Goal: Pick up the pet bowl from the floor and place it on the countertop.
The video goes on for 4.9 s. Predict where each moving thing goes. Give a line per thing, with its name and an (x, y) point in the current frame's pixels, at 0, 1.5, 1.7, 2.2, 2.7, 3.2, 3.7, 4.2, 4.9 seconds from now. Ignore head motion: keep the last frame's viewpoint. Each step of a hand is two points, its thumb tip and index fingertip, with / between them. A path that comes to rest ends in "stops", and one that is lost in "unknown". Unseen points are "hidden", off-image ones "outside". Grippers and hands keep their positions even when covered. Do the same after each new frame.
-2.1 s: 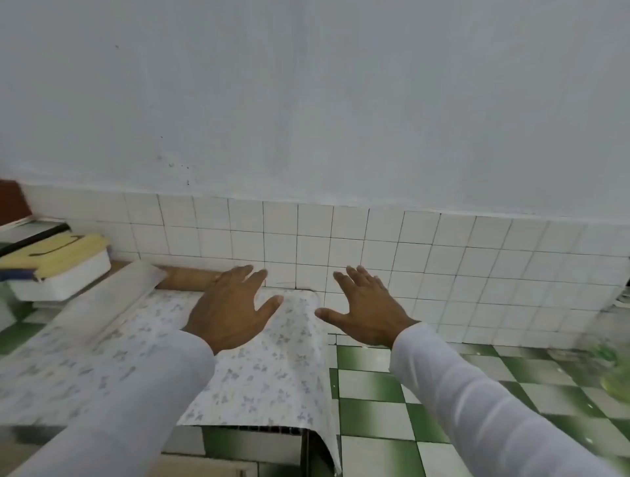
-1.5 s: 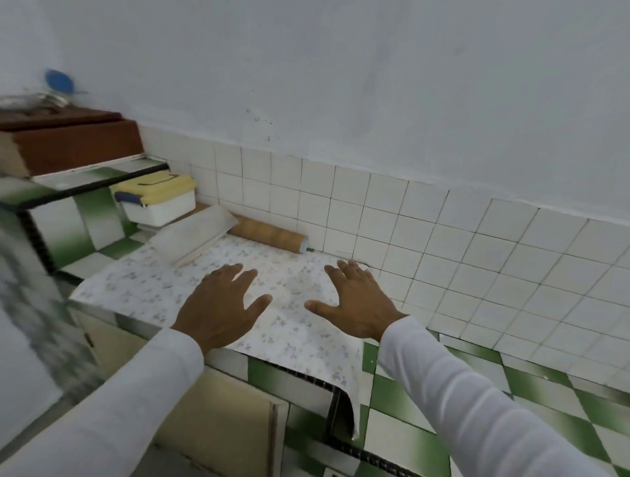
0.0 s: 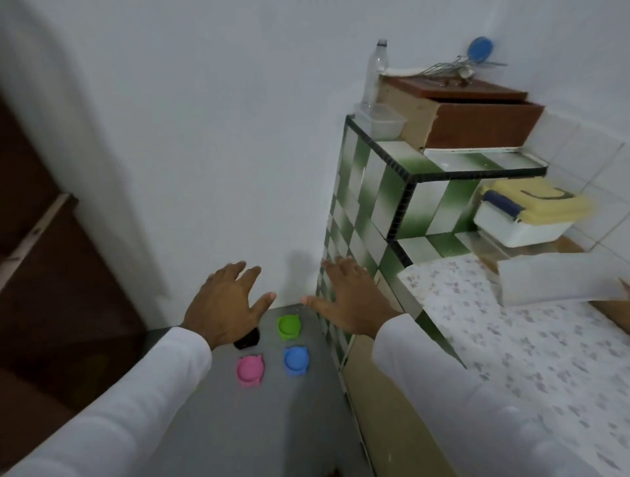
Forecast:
blue cat-shaped pet bowl: (296, 360) (296, 360) (296, 360) (296, 360) (296, 360) (295, 361) (295, 362) (291, 359) (284, 356)
left hand: (273, 292)/(256, 266) (257, 346)/(244, 342) (257, 360)/(246, 355) (252, 373)/(244, 374) (248, 378)/(239, 385) (244, 375)/(234, 388) (242, 376)/(239, 387) (250, 374)/(238, 378) (251, 371)/(241, 368)
right hand: (303, 296)/(325, 259) (283, 336)/(294, 331) (281, 345)/(294, 340) (286, 362)/(294, 364) (295, 367)/(303, 371) (297, 368)/(306, 371) (300, 366)/(306, 369) (296, 363)/(304, 361) (289, 359)/(294, 351)

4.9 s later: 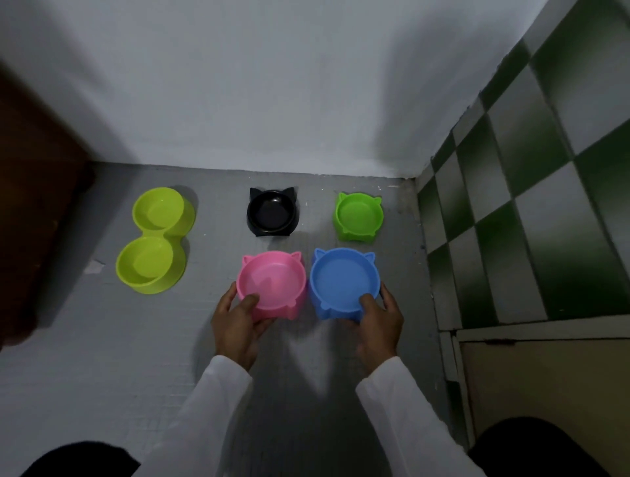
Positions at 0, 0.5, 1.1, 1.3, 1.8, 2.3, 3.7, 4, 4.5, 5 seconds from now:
pink cat-shaped pet bowl: (272, 283) (241, 217) hidden hidden hidden hidden hidden hidden hidden hidden
blue cat-shaped pet bowl: (345, 282) (384, 243) hidden hidden hidden hidden hidden hidden hidden hidden
left hand: (262, 297)/(244, 282) (235, 274)/(199, 247) unknown
right hand: (358, 295)/(373, 278) (406, 272)/(433, 241) unknown

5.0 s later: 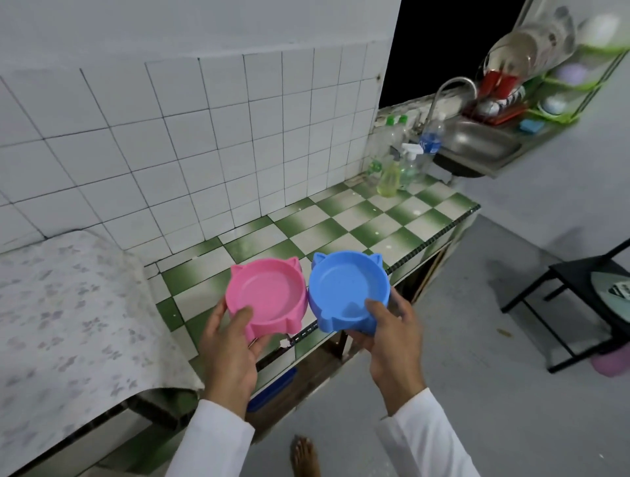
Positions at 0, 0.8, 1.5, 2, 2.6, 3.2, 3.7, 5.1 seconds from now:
pink cat-shaped pet bowl: (267, 294) (289, 234) (286, 232) (292, 240) (290, 252) (290, 257) (289, 256) (296, 262)
blue cat-shaped pet bowl: (348, 289) (350, 213) (340, 199) (339, 203) (332, 217) (328, 221) (327, 223) (331, 216)
left hand: (256, 308)/(234, 290) (284, 233)/(266, 227) (286, 229)/(268, 227) (296, 236)/(279, 236) (290, 251)/(276, 251) (295, 259)/(277, 258) (289, 259)/(278, 255) (304, 244)/(288, 249)
right hand: (367, 297)/(385, 283) (363, 226)/(375, 219) (350, 211)/(357, 204) (345, 213)/(349, 206) (338, 223)/(340, 218) (334, 226)/(337, 222) (338, 228)/(337, 230) (337, 227)/(337, 219)

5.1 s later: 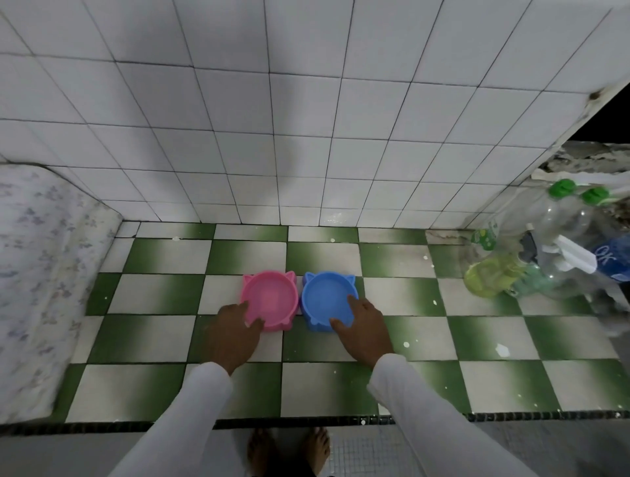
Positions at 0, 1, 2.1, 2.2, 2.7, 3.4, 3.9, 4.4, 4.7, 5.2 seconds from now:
left hand: (262, 318)/(247, 304) (77, 340)/(64, 311) outside outside outside unknown
right hand: (331, 315)/(349, 296) (143, 310)/(167, 255) outside outside outside unknown

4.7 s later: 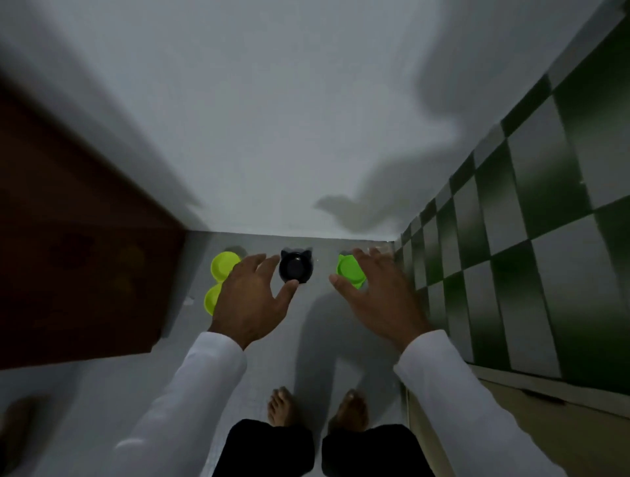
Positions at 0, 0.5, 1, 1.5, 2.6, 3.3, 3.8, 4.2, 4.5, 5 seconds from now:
black cat-shaped pet bowl: (296, 266) (296, 266) (296, 266) (296, 266) (296, 268) (295, 270) (298, 272) (297, 268) (296, 266) (281, 252)
green cat-shaped pet bowl: (350, 270) (350, 270) (350, 270) (350, 270) (352, 270) (352, 270) (339, 273) (336, 269) (340, 266) (345, 253)
left hand: (294, 279)/(275, 259) (300, 270)/(285, 260) (298, 277)/(285, 271) (292, 280)/(280, 279) (289, 274)/(286, 285) (291, 276)/(280, 278) (293, 278)/(282, 272) (292, 277)/(278, 265) (289, 276)/(274, 263) (270, 266)/(252, 246)
right hand: (335, 273)/(356, 246) (332, 270)/(349, 253) (334, 276)/(352, 268) (342, 282)/(351, 287) (356, 282)/(366, 282) (353, 278)/(362, 281) (345, 280)/(355, 272) (344, 277)/(352, 267) (349, 274)/(358, 263) (358, 265)/(373, 246)

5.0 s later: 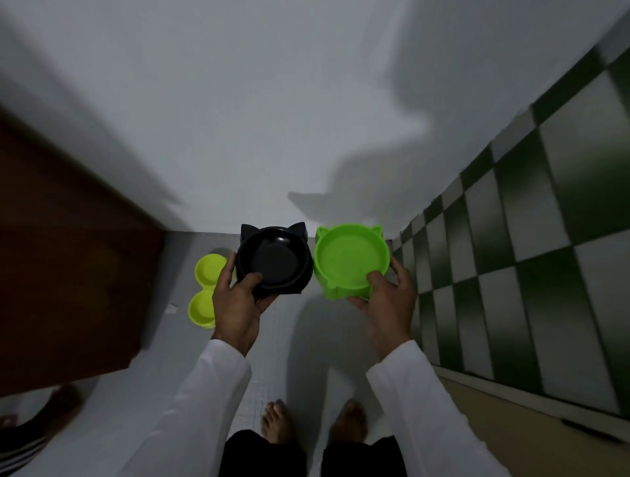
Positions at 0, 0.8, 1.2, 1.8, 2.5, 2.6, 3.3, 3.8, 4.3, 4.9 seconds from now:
black cat-shaped pet bowl: (275, 260) (228, 159) hidden hidden hidden hidden hidden hidden hidden hidden
green cat-shaped pet bowl: (351, 260) (494, 160) hidden hidden hidden hidden hidden hidden hidden hidden
left hand: (262, 277)/(240, 253) (193, 208)/(139, 151) outside unknown
right hand: (367, 275)/(384, 252) (545, 206)/(587, 137) unknown

